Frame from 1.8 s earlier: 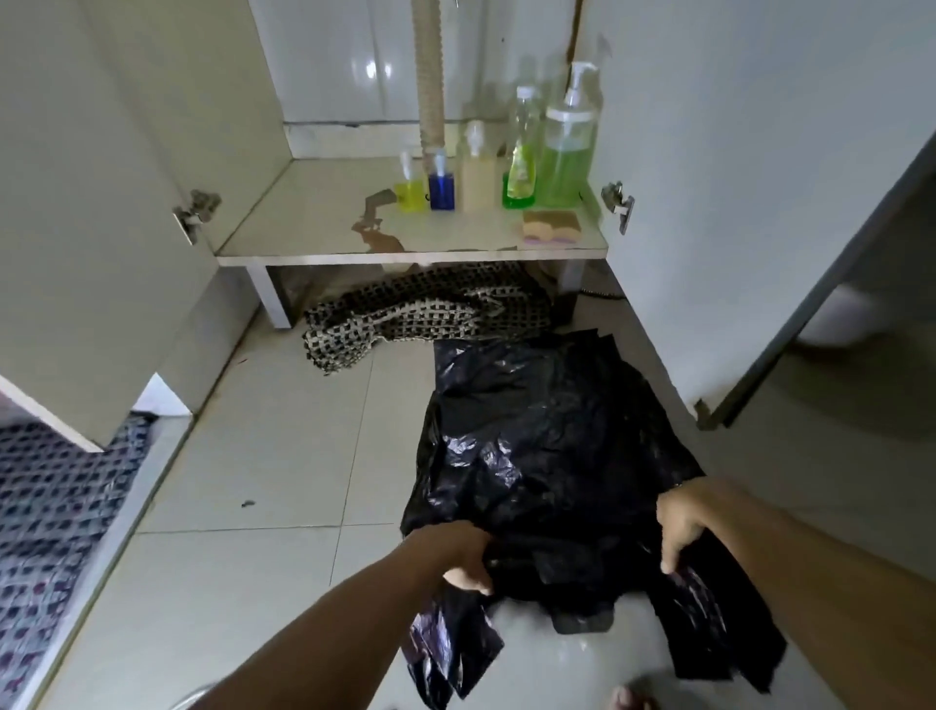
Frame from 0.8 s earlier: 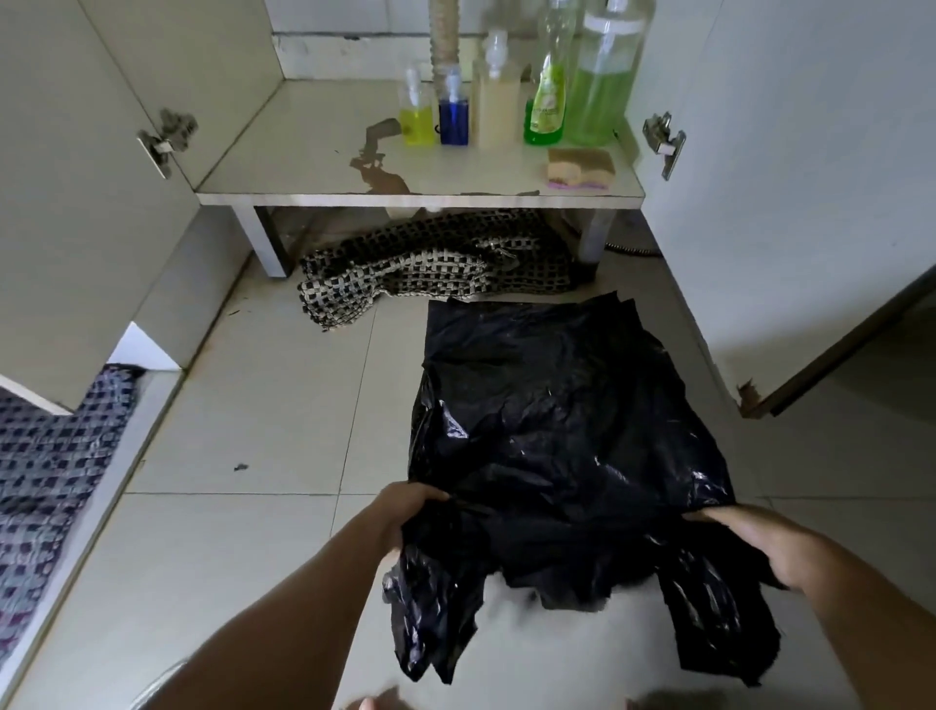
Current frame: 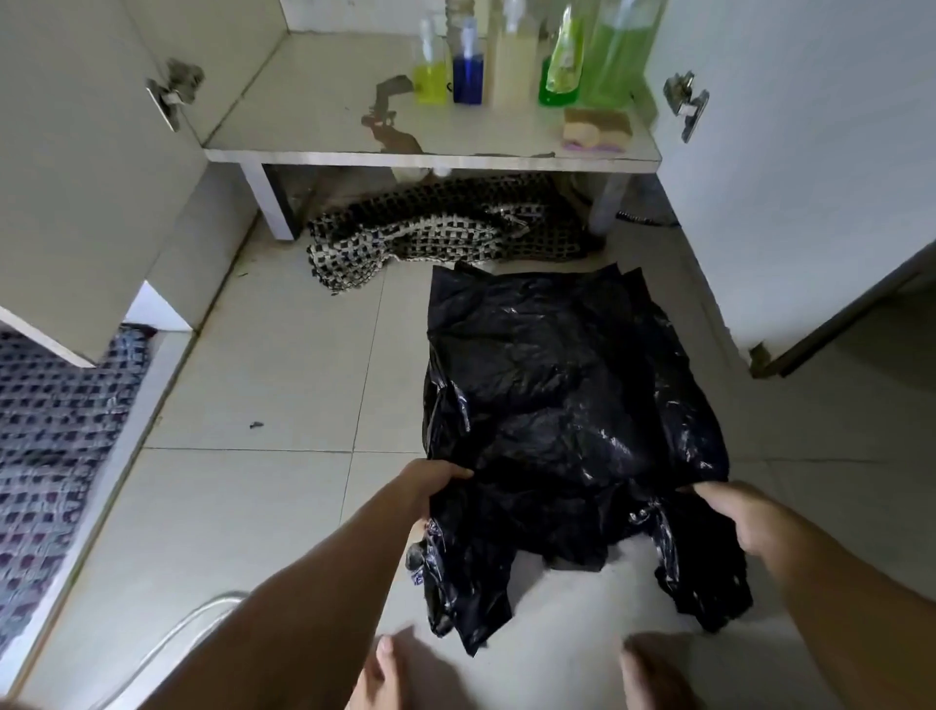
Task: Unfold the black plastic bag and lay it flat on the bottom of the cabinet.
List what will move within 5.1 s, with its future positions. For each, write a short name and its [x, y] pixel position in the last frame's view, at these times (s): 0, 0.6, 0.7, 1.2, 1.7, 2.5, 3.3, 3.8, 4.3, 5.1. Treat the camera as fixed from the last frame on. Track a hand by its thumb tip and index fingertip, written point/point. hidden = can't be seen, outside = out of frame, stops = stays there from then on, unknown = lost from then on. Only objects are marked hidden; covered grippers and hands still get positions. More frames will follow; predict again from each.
black plastic bag: [563, 417] [536, 384] [519, 383] [492, 410] [486, 349] [490, 349] [518, 389] [536, 363] [459, 382] [448, 400]
left hand: [474, 485]/[468, 488] [414, 430]/[414, 424] [376, 411]/[369, 402] [344, 467]/[341, 495] [320, 291]/[367, 329] [488, 367]/[473, 334] [529, 455]/[507, 418] [549, 389]/[532, 341] [347, 320]/[345, 329] [422, 427]/[397, 445]
right hand: [672, 505]/[682, 515] [662, 412]/[663, 429] [647, 404]/[655, 423] [909, 608]/[828, 642] [636, 290]/[593, 324] [588, 366]/[616, 381] [614, 434]/[607, 431] [630, 376]/[636, 371] [413, 385]/[424, 367] [506, 423]/[510, 439]

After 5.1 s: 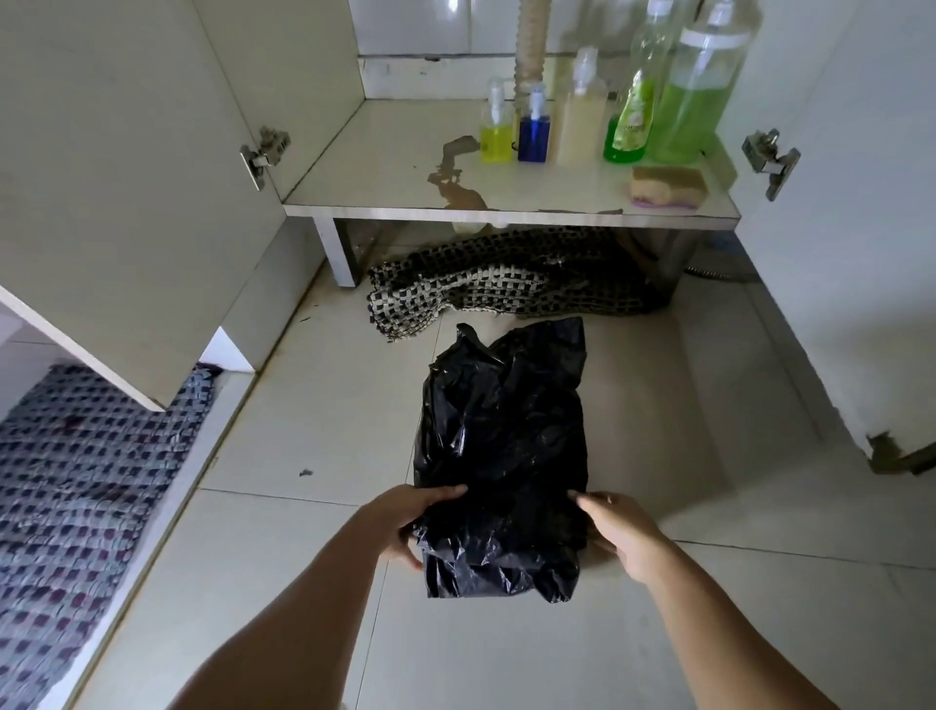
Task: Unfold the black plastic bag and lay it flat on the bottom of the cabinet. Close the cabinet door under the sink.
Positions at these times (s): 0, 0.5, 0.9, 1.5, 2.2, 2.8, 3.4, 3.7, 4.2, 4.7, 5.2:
black plastic bag: [502, 461] [501, 431] [418, 268] [356, 156] [371, 112] [379, 122] [371, 138] [371, 138] [371, 138] [371, 138] hidden
light wood cabinet door: [124, 183] [124, 183] [124, 183] [124, 183] [124, 183] [124, 183] [124, 183] [124, 183] [124, 183] outside outside
left hand: [476, 495]/[446, 508] [474, 467]/[477, 465] [376, 297]/[385, 298] [292, 129]/[303, 152] [322, 55]/[283, 59] [347, 110]/[329, 106] [434, 99]/[428, 97] [401, 205]/[404, 182] unknown
right hand: [566, 494]/[570, 513] [566, 441]/[559, 428] [479, 262]/[472, 254] [393, 112]/[396, 122] [407, 105]/[409, 112] [409, 117]/[430, 123] [473, 57]/[485, 47] [479, 177]/[491, 168] outside unknown

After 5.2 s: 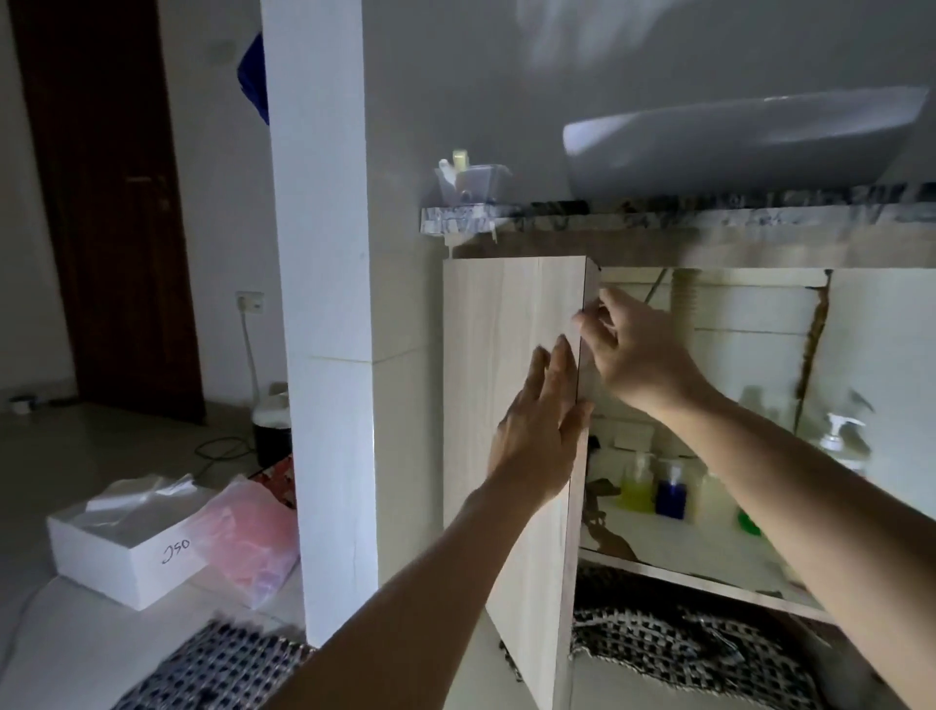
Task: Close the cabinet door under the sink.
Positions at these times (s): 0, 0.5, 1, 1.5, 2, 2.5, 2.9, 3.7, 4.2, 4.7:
light wood cabinet door: [515, 447] [544, 412] [541, 399] [549, 398] [569, 403] stops
light wood cabinet door: outside outside outside outside outside outside outside [923, 515] [841, 456] [841, 438]
left hand: [588, 392]/[562, 327] [665, 423]/[648, 355] [657, 400]/[649, 342] [654, 401]/[644, 343] [699, 440]/[686, 377] outside outside outside/[821, 366] [707, 397]/[636, 332] [681, 386]/[627, 325]
right hand: [578, 307]/[581, 319] [687, 297]/[684, 319] [677, 288]/[671, 300] [678, 299]/[673, 313] [755, 414]/[763, 385] outside outside outside [706, 345]/[732, 286] [702, 350]/[712, 305]

